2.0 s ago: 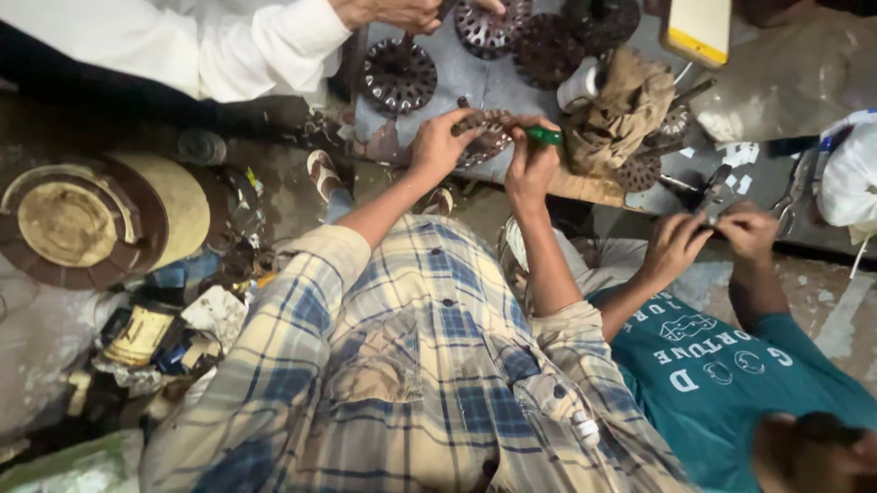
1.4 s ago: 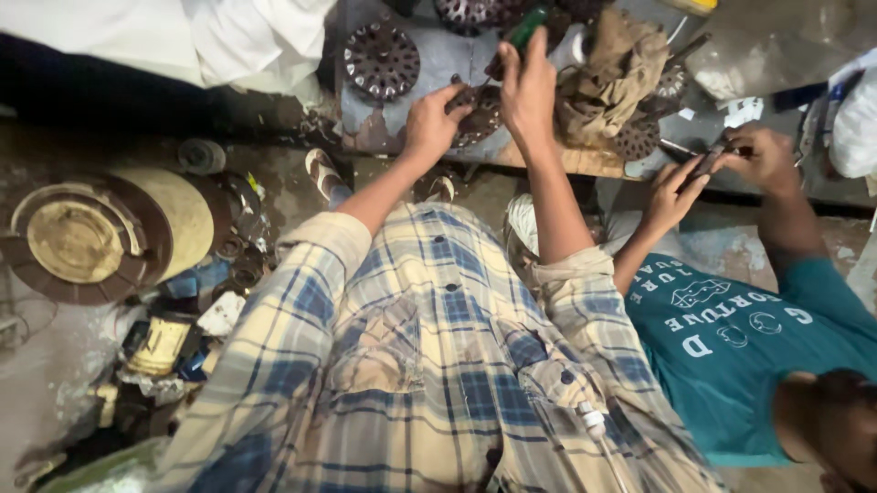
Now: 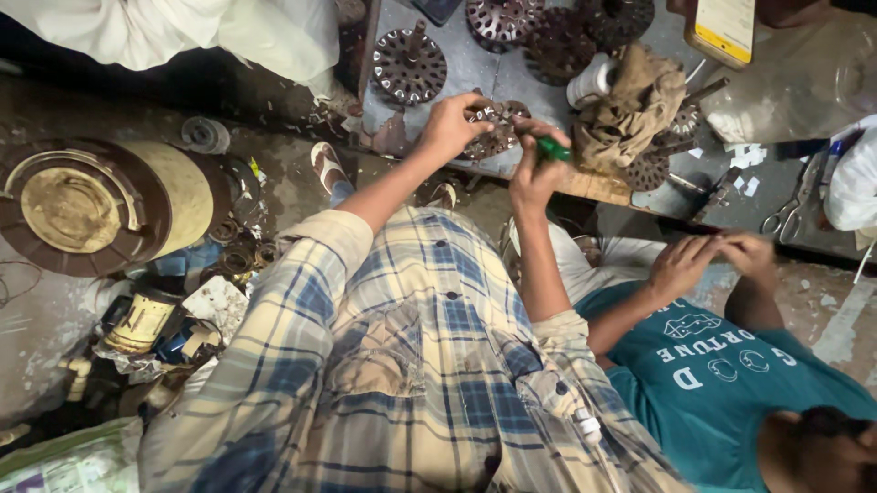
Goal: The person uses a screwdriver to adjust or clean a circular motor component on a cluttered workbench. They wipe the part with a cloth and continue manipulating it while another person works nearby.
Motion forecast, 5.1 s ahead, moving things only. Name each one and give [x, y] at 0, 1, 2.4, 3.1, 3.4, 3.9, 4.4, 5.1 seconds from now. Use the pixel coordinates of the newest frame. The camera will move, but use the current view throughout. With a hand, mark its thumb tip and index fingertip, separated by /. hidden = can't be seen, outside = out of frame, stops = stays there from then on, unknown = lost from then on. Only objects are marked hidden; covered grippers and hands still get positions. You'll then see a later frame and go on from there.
green-handled screwdriver: [544, 142] [553, 146] [551, 143] [566, 153] [514, 126] [518, 126] [552, 171] [528, 156]
right hand: [528, 134]/[537, 129] [537, 140]/[545, 134] [536, 138]/[544, 134] [555, 145]/[558, 141] [505, 136]/[519, 123] [507, 141]/[522, 129] [538, 172]/[535, 171] [514, 144]/[520, 140]

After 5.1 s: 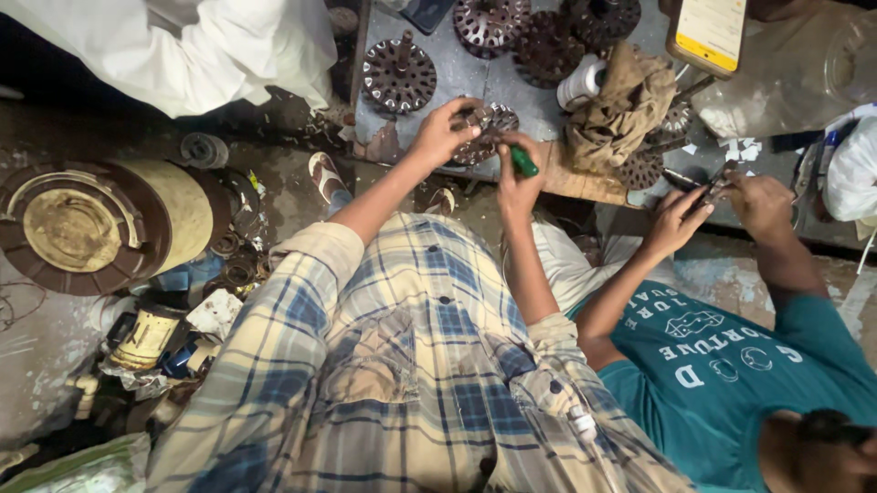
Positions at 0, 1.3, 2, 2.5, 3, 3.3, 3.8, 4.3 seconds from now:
green-handled screwdriver: [518, 156] [550, 153] [532, 171] [528, 172] [527, 170] [527, 173] [524, 181] [528, 172]
left hand: [480, 130]/[481, 97] [481, 131]/[486, 102] [482, 131]/[484, 107] [483, 133]/[486, 108] [481, 138]/[490, 107] [487, 136]/[491, 109] [494, 140]/[498, 113] [501, 131]/[505, 104]
right hand: [503, 144]/[509, 140] [535, 144]/[536, 143] [534, 164]/[532, 156] [537, 168]/[533, 156] [538, 163]/[534, 151] [538, 167]/[535, 156] [534, 168]/[522, 155] [553, 166]/[540, 156]

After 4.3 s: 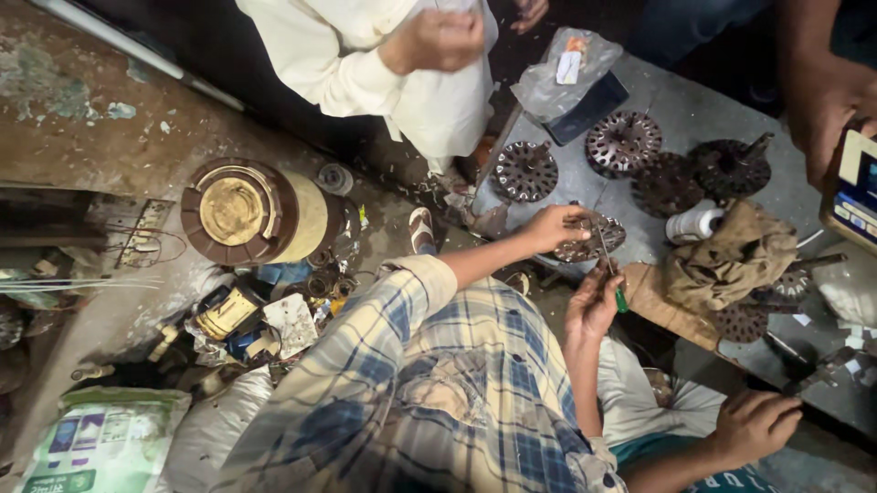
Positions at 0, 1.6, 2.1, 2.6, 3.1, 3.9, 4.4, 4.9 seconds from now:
green-handled screwdriver: [612, 279] [589, 239] [576, 237] [582, 232] [577, 246] [619, 286] [607, 284] [607, 289]
left hand: [598, 236]/[607, 215] [596, 214]/[606, 216] [595, 225]/[617, 217] [598, 217]/[614, 212] [602, 226]/[608, 218] [588, 238]/[589, 220] stops
right hand: [639, 282]/[628, 269] [760, 332]/[764, 332] [808, 367]/[830, 355] [780, 346]/[793, 337] [581, 243]/[571, 236] [633, 286]/[626, 273] [618, 283]/[616, 271] [617, 284]/[618, 273]

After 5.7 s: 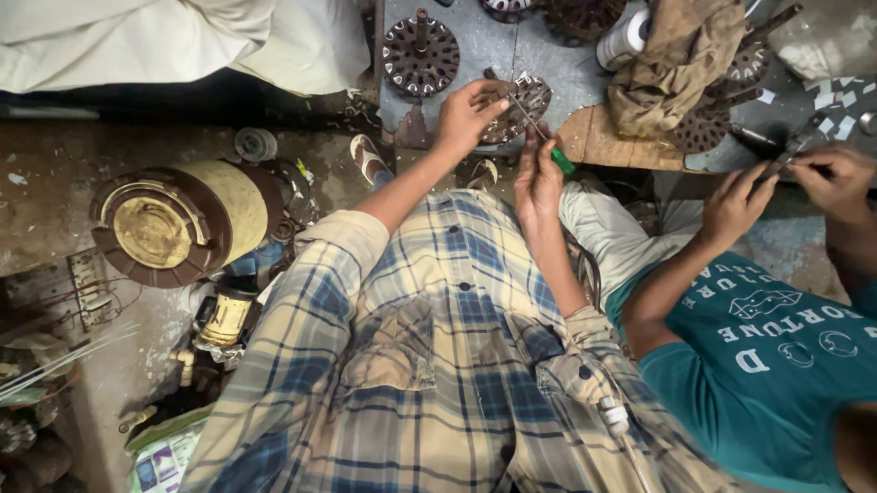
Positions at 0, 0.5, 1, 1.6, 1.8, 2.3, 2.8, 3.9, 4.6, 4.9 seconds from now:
round slotted motor stator with shaft: [514, 110] [517, 100] [510, 106] [510, 107] [508, 112] [512, 108] [524, 89] [515, 103] stops
green-handled screwdriver: [547, 142] [546, 116] [588, 126] [564, 89] [574, 89] [585, 98] [508, 122] [570, 107] [575, 95] [599, 93]
right hand: [554, 134]/[549, 119] [530, 109]/[534, 102] [575, 115]/[574, 111] [547, 85]/[550, 87] [583, 73]/[579, 81] [589, 88]/[583, 93] [504, 123]/[511, 101] [552, 94]/[558, 92] [558, 85]/[563, 86] [593, 79]/[583, 84]

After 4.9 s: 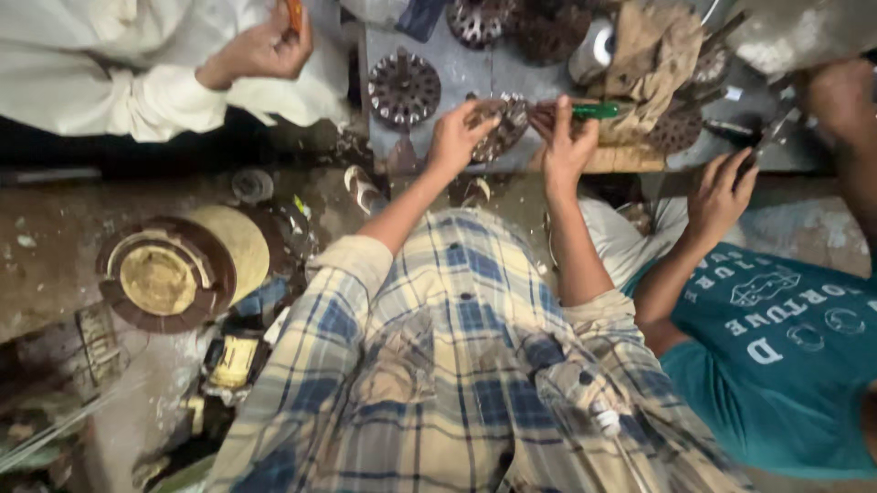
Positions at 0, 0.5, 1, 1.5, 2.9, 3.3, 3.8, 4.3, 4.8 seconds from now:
green-handled screwdriver: [575, 110] [566, 146] [527, 149] [572, 145] [535, 154] [537, 150] [542, 106] [568, 117] [550, 109]
right hand: [568, 97]/[560, 102] [555, 138]/[554, 135] [510, 141]/[514, 131] [561, 136]/[558, 134] [540, 142]/[539, 128] [543, 145]/[541, 133] [525, 103]/[530, 101] [554, 109]/[550, 107] [560, 91]/[555, 95]

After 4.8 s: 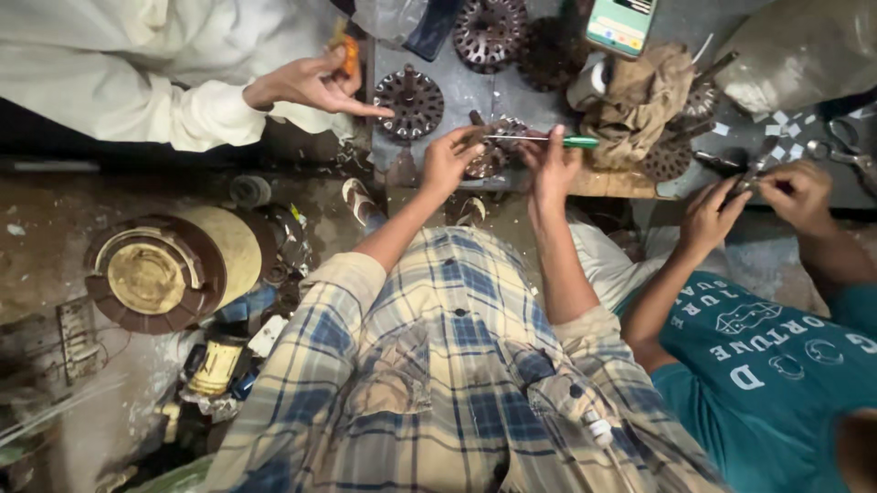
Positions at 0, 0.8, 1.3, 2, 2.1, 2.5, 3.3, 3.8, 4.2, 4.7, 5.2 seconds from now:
green-handled screwdriver: [551, 140] [556, 150] [491, 154] [472, 207] [494, 188] [462, 195] [573, 136] [549, 146] [577, 153] [502, 179] [572, 179]
right hand: [561, 123]/[556, 127] [565, 135]/[557, 138] [481, 154]/[491, 139] [480, 182]/[480, 171] [492, 175]/[493, 160] [472, 178]/[475, 166] [566, 120]/[554, 126] [534, 136]/[537, 136] [569, 140]/[559, 138] [496, 165]/[497, 154] [564, 169]/[558, 163]

